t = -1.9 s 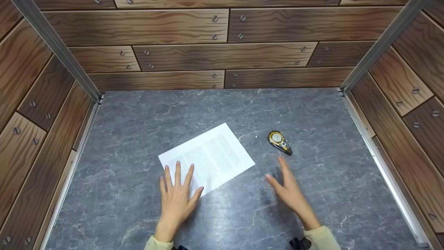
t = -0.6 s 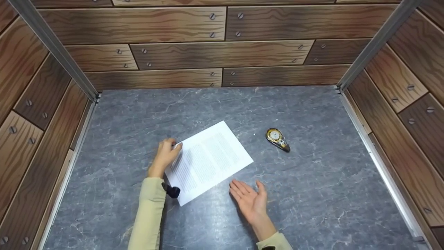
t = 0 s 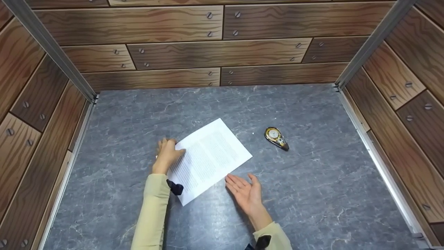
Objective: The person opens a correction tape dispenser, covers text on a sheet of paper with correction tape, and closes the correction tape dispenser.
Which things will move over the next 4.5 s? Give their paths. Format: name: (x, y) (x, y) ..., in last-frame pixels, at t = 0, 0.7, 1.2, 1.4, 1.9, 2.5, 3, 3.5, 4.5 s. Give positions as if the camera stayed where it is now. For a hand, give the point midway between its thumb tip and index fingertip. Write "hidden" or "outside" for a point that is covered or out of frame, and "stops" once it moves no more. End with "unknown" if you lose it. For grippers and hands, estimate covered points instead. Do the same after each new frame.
printed sheet of white paper: (204, 158) (204, 156) (212, 159) (215, 158) (224, 155) (229, 164) stops
left hand: (189, 148) (188, 152) (191, 155) (193, 158) (205, 174) (212, 184) stops
right hand: (247, 177) (238, 167) (238, 166) (244, 161) (253, 151) (257, 157) stops

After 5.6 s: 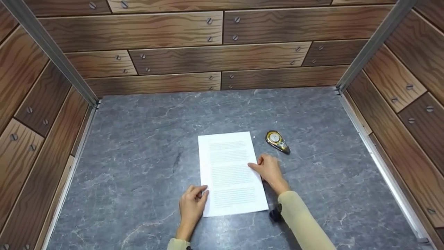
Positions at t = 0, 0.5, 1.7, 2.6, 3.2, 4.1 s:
yellow and black correction tape dispenser: (277, 141) (277, 141) (276, 141) (277, 142) (263, 151) (239, 200)
left hand: (214, 190) (212, 190) (221, 193) (225, 193) (228, 190) (237, 199)
right hand: (259, 166) (261, 162) (281, 144) (280, 145) (265, 155) (243, 202)

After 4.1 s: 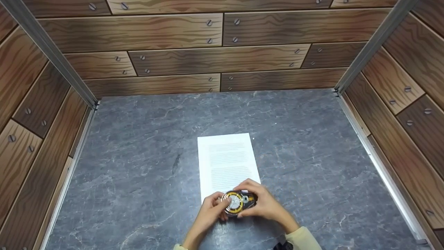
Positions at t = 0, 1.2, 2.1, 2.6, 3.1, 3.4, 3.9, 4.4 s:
yellow and black correction tape dispenser: (239, 201) (240, 197) (238, 208) (235, 214) (236, 214) (236, 215) (234, 219) (234, 218)
small black dispenser cap: hidden (248, 180) (242, 185) (235, 189) (236, 190) (236, 191) (232, 188) (232, 187)
left hand: (237, 201) (241, 205) (238, 191) (242, 190) (242, 190) (242, 190) (239, 187) (238, 186)
right hand: (242, 203) (247, 194) (244, 199) (237, 204) (238, 202) (238, 202) (234, 208) (234, 208)

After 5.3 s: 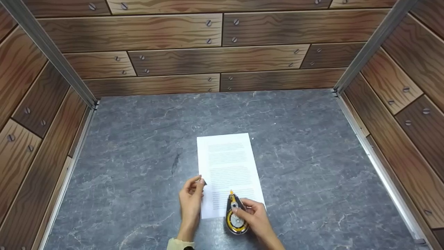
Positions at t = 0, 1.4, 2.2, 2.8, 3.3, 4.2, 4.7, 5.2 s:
yellow and black correction tape dispenser: (237, 215) (240, 215) (241, 215) (241, 214) (241, 214) (241, 210) (241, 210) (242, 204)
small black dispenser cap: (203, 182) (188, 179) (185, 177) stops
left hand: (209, 180) (195, 176) (192, 176) (194, 178) (194, 177) (242, 200) (243, 200) (241, 196)
right hand: (238, 208) (242, 206) (243, 206) (244, 206) (244, 206) (244, 201) (244, 201) (249, 199)

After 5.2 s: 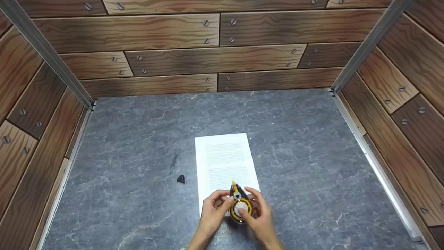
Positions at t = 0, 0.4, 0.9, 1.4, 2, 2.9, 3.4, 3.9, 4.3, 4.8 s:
yellow and black correction tape dispenser: (240, 204) (241, 195) (240, 195) (242, 194) (249, 180) (255, 161) (249, 162) (243, 164) (239, 168) (239, 175)
left hand: (240, 196) (239, 195) (240, 198) (242, 198) (240, 200) (226, 202) stops
right hand: (248, 199) (253, 198) (255, 196) (255, 187) (259, 175) (264, 157) (256, 160) (249, 161) (245, 164) (243, 172)

